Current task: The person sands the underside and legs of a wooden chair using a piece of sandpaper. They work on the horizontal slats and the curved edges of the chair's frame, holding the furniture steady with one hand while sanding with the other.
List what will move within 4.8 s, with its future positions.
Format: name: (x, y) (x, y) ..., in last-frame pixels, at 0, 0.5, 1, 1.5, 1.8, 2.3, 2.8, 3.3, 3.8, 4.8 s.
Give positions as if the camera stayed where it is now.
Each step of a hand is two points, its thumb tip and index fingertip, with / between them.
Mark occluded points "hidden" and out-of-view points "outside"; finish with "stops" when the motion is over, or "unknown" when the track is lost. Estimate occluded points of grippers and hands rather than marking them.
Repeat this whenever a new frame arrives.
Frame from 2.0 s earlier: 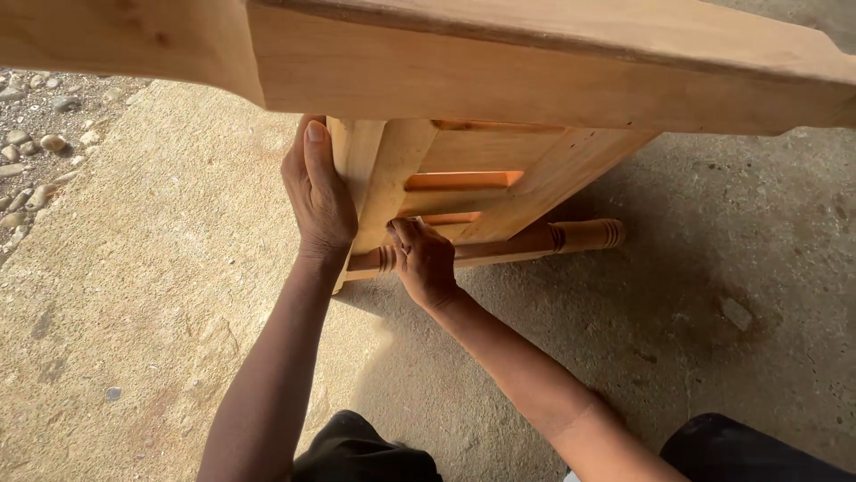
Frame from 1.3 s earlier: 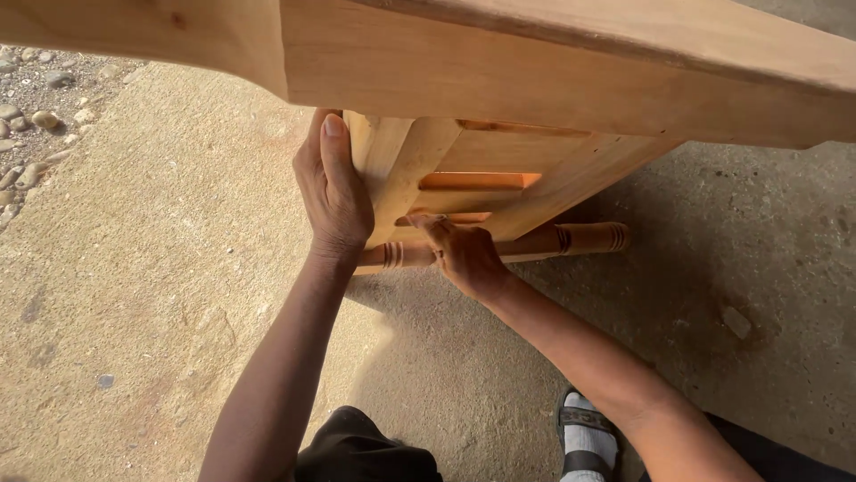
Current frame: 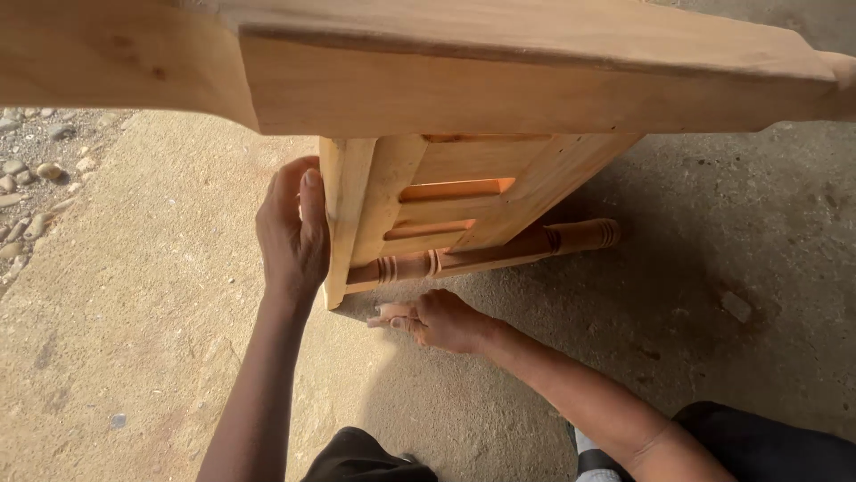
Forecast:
worn piece of sandpaper: (383, 317) (437, 308) (417, 284) (404, 269) (421, 285) (483, 327) (454, 305) (441, 324) (440, 332) (441, 334)
left hand: (312, 172)/(320, 166) (428, 350)/(404, 278) (411, 295)/(415, 285) (394, 297)/(401, 268) (402, 311)/(427, 291) (491, 355)/(485, 322) (426, 306)/(428, 298) (355, 241)/(388, 170) (355, 238)/(393, 174) (465, 179)/(476, 107)
right hand: (394, 302)/(384, 290) (449, 301)/(436, 304) (434, 275)/(422, 289) (452, 255)/(439, 270) (470, 325)/(462, 323) (487, 316)/(461, 292) (452, 288)/(444, 308) (450, 313)/(455, 317) (448, 319)/(448, 320) (447, 322)/(451, 320)

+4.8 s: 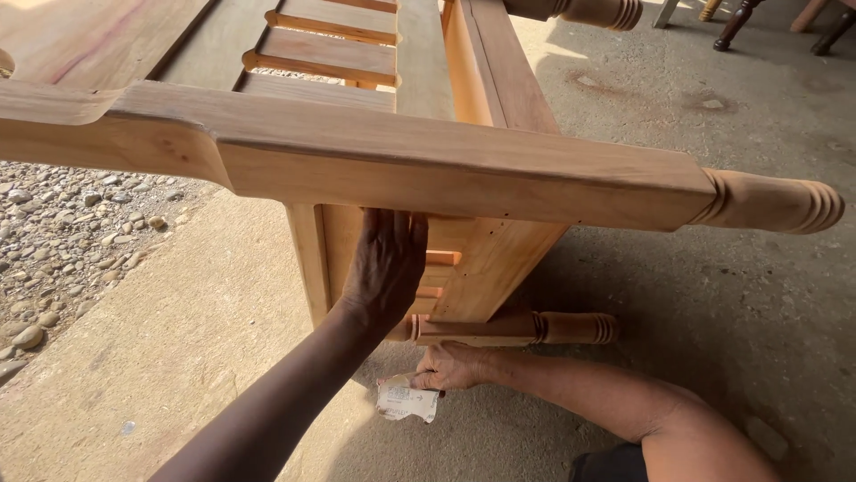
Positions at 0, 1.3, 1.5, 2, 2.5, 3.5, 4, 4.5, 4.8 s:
worn piece of sandpaper: (407, 399) (429, 429) (443, 438) (442, 441) (430, 398) (417, 308) (430, 333) (342, 218) (204, 125)
left hand: (406, 255)/(410, 202) (437, 369)/(459, 342) (377, 313)/(387, 299) (451, 348)/(434, 289) (408, 395)/(398, 385) (406, 300)/(399, 312) (403, 299)/(421, 320) (164, 185)/(144, 196) outside
right hand: (410, 386)/(420, 388) (416, 418)/(415, 398) (441, 428)/(464, 418) (436, 427)/(462, 416) (430, 392)/(454, 385) (424, 315)/(424, 282) (445, 400)/(424, 343) (352, 251)/(317, 201) (202, 174)/(176, 118)

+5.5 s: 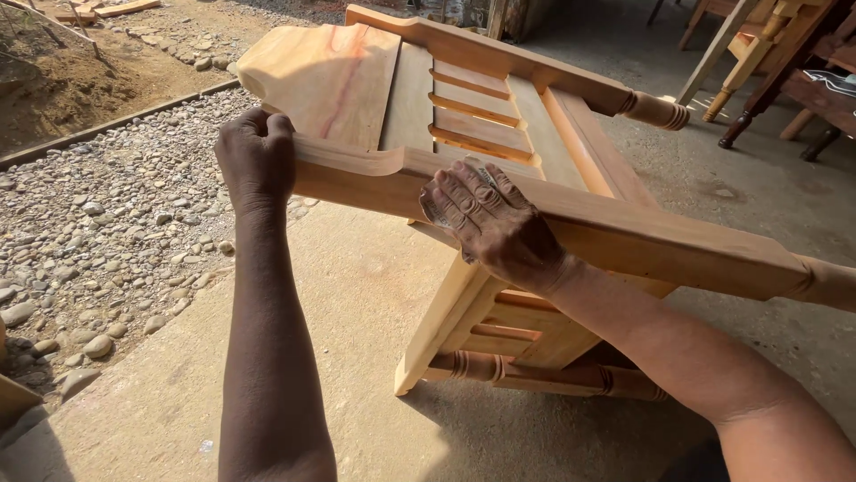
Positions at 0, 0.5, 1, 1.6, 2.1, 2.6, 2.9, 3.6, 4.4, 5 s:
worn piece of sandpaper: (447, 198) (407, 191) (424, 191) (421, 184) (406, 179) (467, 202) (445, 198) (454, 199) (429, 183) (467, 205)
left hand: (272, 121)/(285, 123) (274, 126)/(287, 128) (269, 126)/(285, 128) (272, 127)/(284, 130) (269, 125)/(285, 125) (267, 123)/(282, 122) (265, 126)/(282, 127) (262, 130)/(283, 127) stops
right hand: (449, 224)/(432, 188) (421, 211)/(402, 176) (445, 207)/(420, 177) (435, 205)/(417, 172) (416, 212)/(398, 167) (476, 232)/(456, 192) (461, 204)/(432, 179) (470, 211)/(449, 188) (453, 204)/(430, 178) (478, 226)/(457, 197)

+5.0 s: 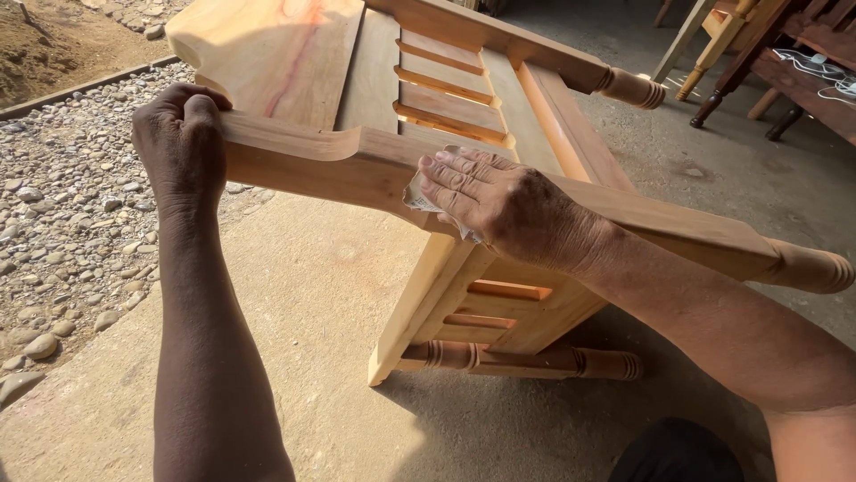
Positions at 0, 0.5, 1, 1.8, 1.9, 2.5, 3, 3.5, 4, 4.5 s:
worn piece of sandpaper: (431, 191) (362, 161) (406, 177) (377, 174) (390, 197) (423, 231) (391, 235) (435, 234) (429, 230) (397, 215)
right hand: (443, 215)/(419, 182) (383, 188)/(361, 148) (406, 203)/(382, 161) (385, 214)/(345, 193) (404, 220)/(372, 223) (444, 244)/(420, 243) (422, 240)/(392, 238) (457, 239)/(428, 237) (452, 247)/(427, 235) (419, 232)/(390, 223)

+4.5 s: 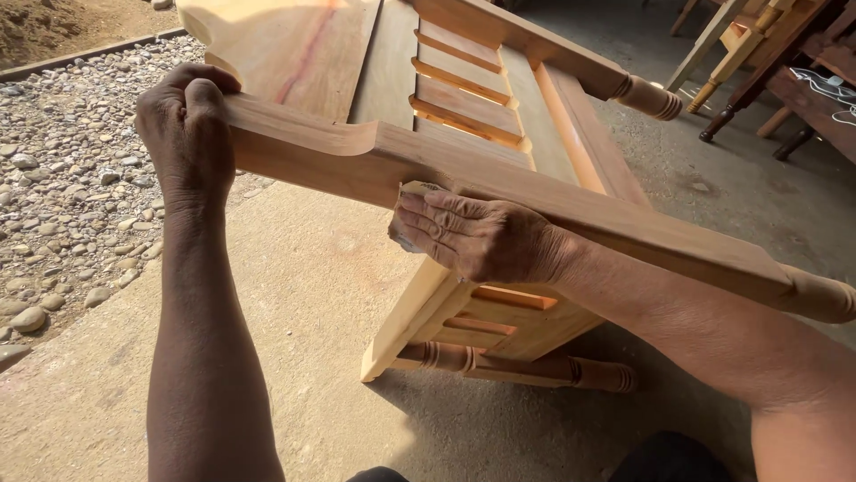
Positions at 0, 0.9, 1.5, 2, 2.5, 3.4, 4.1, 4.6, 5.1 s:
worn piece of sandpaper: (415, 214) (419, 312) (443, 172) (447, 163) (420, 204) (434, 162) (440, 133) (460, 141) (474, 166)
left hand: (201, 96)/(236, 87) (402, 308)/(416, 293) (489, 211)/(463, 154) (463, 185)/(466, 144) (457, 230)/(451, 196) (469, 205)/(462, 165) (456, 153)/(456, 129) (481, 166)/(468, 137) (504, 186)/(487, 157)
right hand: (436, 233)/(406, 222) (423, 301)/(415, 308) (586, 169)/(585, 191) (588, 168)/(589, 189) (591, 167)/(594, 192) (594, 169)/(602, 197) (593, 172)/(607, 208) (596, 172)/(612, 209) (592, 176)/(605, 206)

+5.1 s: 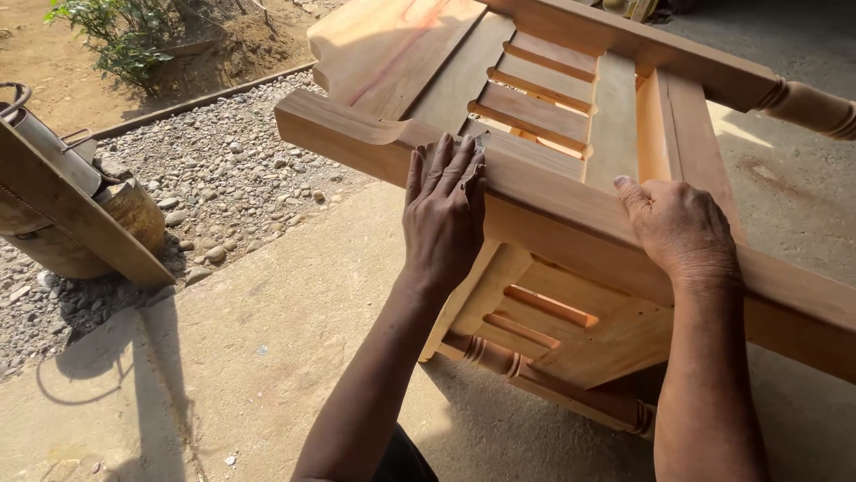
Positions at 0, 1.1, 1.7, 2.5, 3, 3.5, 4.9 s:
worn piece of sandpaper: (457, 155) (464, 141) (455, 154) (308, 115) (300, 98) (299, 100) (399, 126)
left hand: (479, 175)/(478, 149) (480, 172)/(491, 141) (466, 184)/(483, 153) (332, 127)/(333, 99) (319, 103)/(323, 82) (330, 117)/(330, 98) (416, 162)/(427, 121)

